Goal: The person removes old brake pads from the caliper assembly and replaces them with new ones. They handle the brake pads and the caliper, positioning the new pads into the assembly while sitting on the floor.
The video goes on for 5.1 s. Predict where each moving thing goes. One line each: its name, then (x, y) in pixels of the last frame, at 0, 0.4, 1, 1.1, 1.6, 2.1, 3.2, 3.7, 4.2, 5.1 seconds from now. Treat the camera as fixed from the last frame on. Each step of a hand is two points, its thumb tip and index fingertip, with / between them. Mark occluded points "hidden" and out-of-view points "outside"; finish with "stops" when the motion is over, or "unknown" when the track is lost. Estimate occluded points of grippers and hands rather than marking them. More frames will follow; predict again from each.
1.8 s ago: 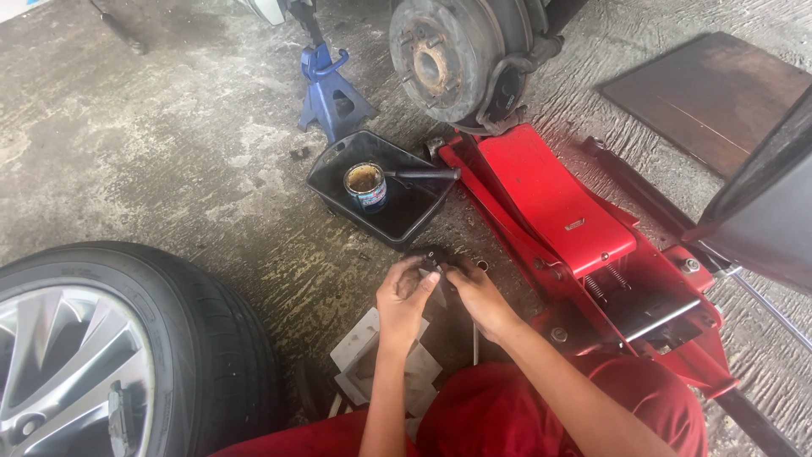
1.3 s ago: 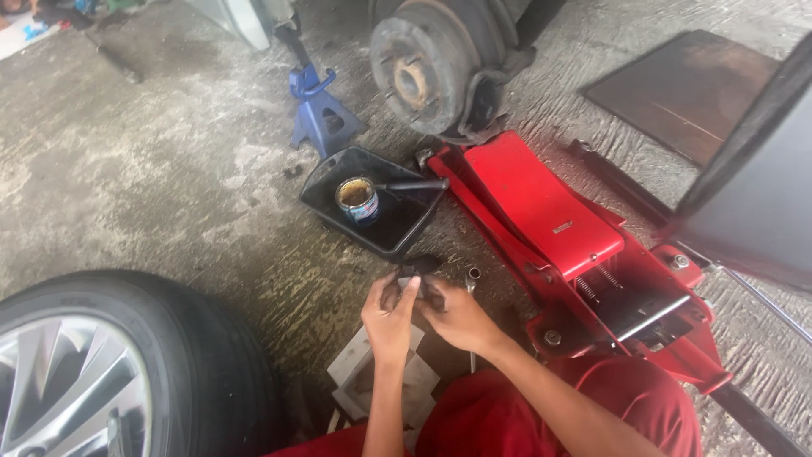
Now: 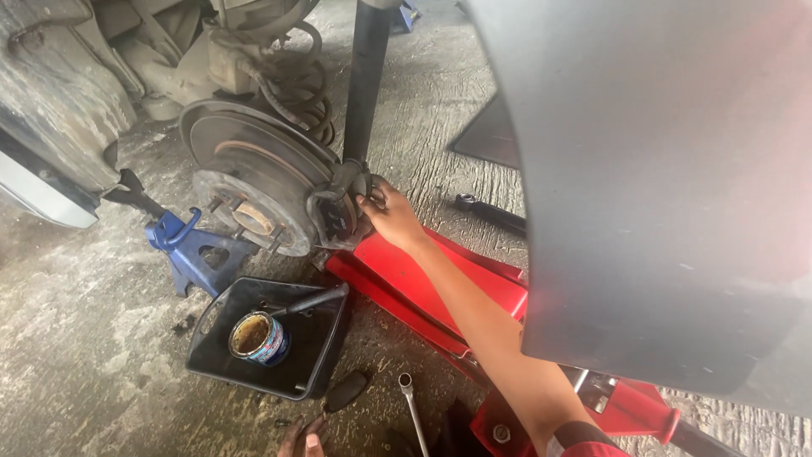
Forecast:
left hand: (309, 431)/(295, 419) (310, 435)/(294, 424) (309, 436)/(295, 422) (310, 436)/(294, 422) (308, 435)/(292, 423) (307, 440)/(292, 423) (304, 438)/(291, 420) (299, 434)/(298, 419) (313, 441)/(302, 425) (328, 431)/(322, 414)
right hand: (359, 199)/(363, 180) (356, 198)/(360, 179) (352, 204)/(352, 181) (350, 203)/(350, 181) (351, 204)/(354, 180) (358, 195)/(364, 173) (349, 186)/(348, 175) (355, 180)/(348, 172) (356, 189)/(352, 178) (346, 205)/(356, 178)

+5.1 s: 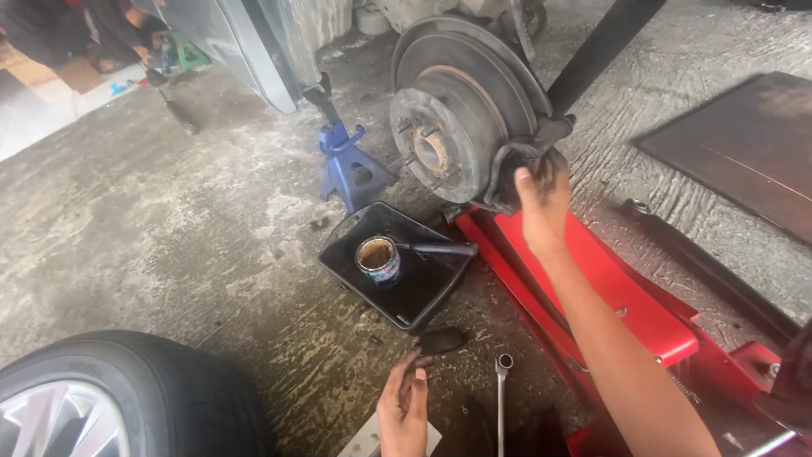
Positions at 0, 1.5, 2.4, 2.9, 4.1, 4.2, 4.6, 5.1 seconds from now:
dark brake pad with metal clip: (543, 169) (535, 171) (531, 180) (534, 170) (527, 160) (524, 159) (522, 161) hidden
left hand: (420, 371)/(416, 353) (412, 371)/(407, 351) (412, 368)/(405, 348) (413, 365)/(407, 345) (477, 430)/(466, 402) stops
right hand: (525, 168)/(542, 144) (509, 165)/(530, 142) (497, 183)/(528, 164) (502, 163)/(529, 145) (491, 159)/(510, 143) (491, 161)/(510, 143) (487, 173)/(509, 143) (480, 191)/(522, 139)

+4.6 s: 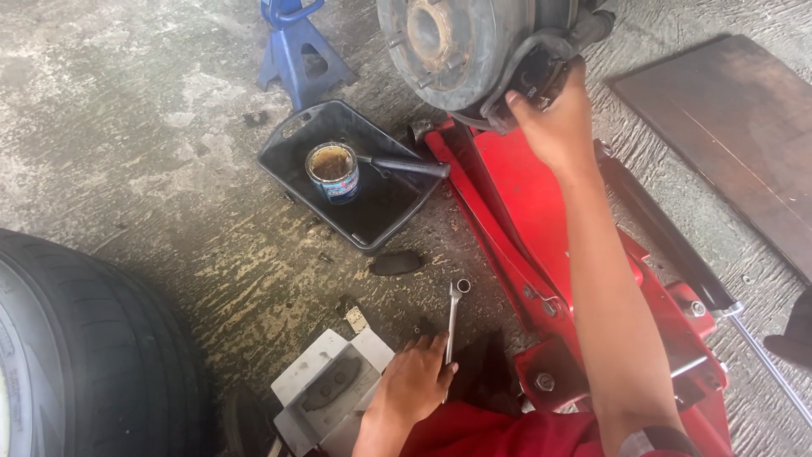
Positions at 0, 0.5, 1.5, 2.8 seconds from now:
right hand: (515, 92)/(548, 59) (498, 113)/(562, 57) (549, 129)/(546, 94) (530, 109)/(577, 85)

